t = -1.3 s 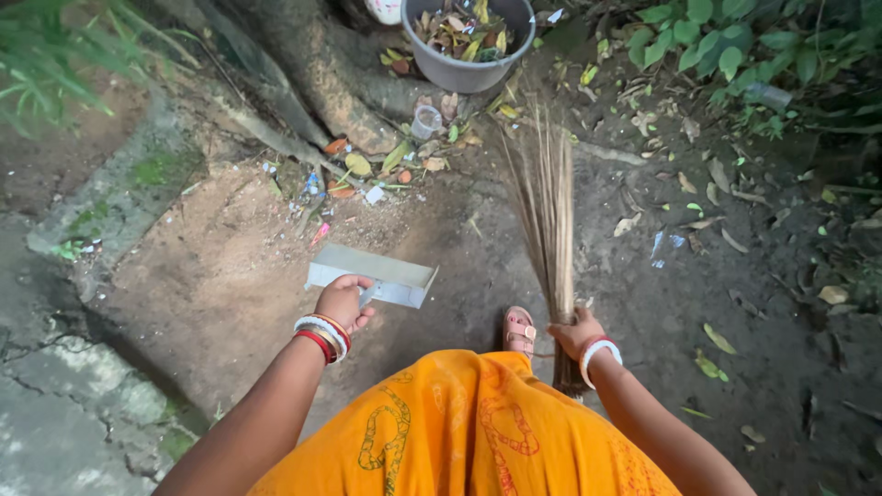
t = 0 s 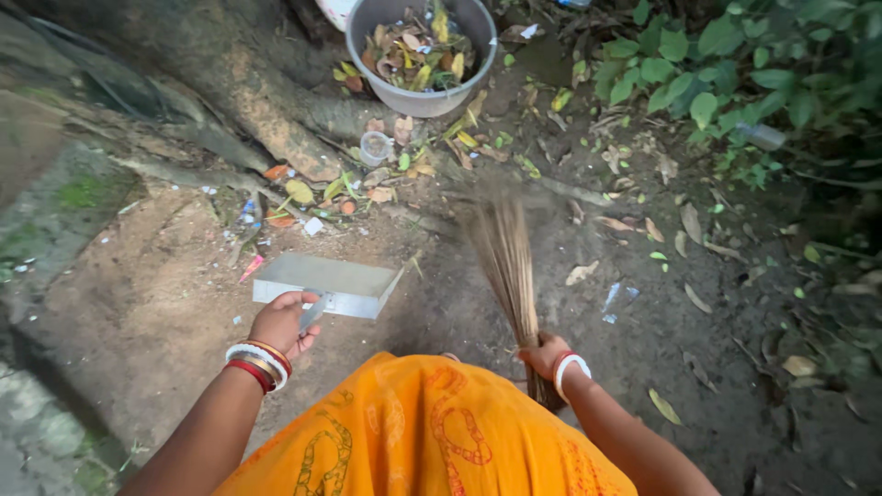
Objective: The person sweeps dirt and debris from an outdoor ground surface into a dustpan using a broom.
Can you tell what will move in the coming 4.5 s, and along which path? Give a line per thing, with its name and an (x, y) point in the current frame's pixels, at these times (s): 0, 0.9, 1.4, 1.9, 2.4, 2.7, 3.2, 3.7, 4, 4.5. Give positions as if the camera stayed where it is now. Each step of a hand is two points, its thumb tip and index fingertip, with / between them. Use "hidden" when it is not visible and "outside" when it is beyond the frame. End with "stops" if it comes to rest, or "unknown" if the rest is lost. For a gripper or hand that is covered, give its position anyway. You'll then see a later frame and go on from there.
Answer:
straw hand broom: (515, 292) (597, 295) (499, 252) (561, 264) (462, 255) (474, 260) (405, 271) (402, 259) (408, 255) (248, 292)
gray metal dustpan: (325, 287) (271, 310) (297, 318) (291, 308) (266, 313) (252, 279) (173, 285) (165, 296) (182, 288) (150, 327)
left hand: (299, 308)/(312, 300) (248, 333)/(264, 326) (272, 339)/(285, 329) (270, 335)/(283, 321) (248, 335)/(261, 321) (229, 293)/(245, 284) (156, 307)/(173, 293) (151, 316)/(164, 302) (164, 312)/(180, 297) (142, 345)/(154, 332)
right hand: (519, 353)/(528, 343) (571, 323)/(586, 322) (515, 327)/(526, 306) (549, 304)/(564, 307) (488, 302)/(496, 296) (495, 347)/(509, 320) (395, 318)/(413, 319) (400, 325)/(417, 314) (409, 329)/(426, 320) (309, 335)/(316, 311)

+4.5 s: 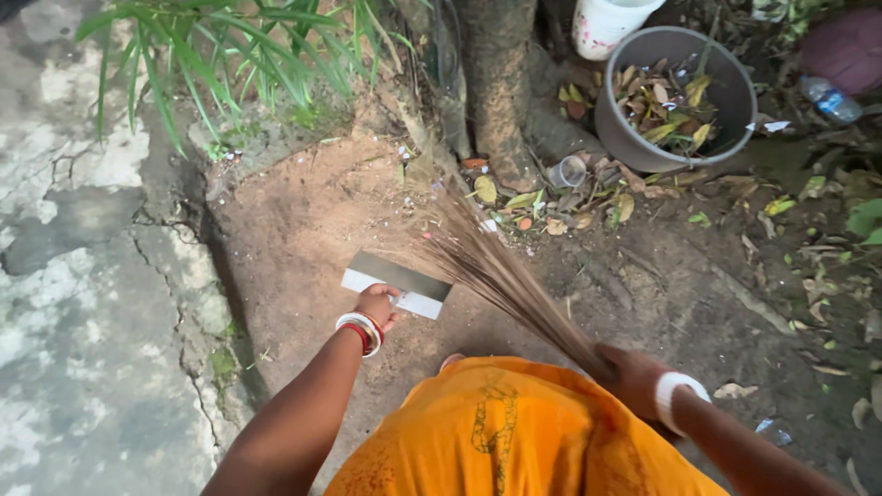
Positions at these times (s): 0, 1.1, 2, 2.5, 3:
straw hand broom: (531, 306) (530, 319) (632, 317) (573, 288) (649, 260)
gray metal dustpan: (397, 285) (398, 296) (403, 298) (434, 282) (404, 309)
left hand: (386, 300)/(398, 292) (384, 310)/(395, 302) (388, 313)/(402, 303) (429, 288)/(442, 284) (440, 249)/(443, 245)
right hand: (598, 383)/(596, 356) (608, 398)/(606, 374) (670, 433)/(688, 396) (629, 337)/(629, 318) (739, 322)/(733, 314)

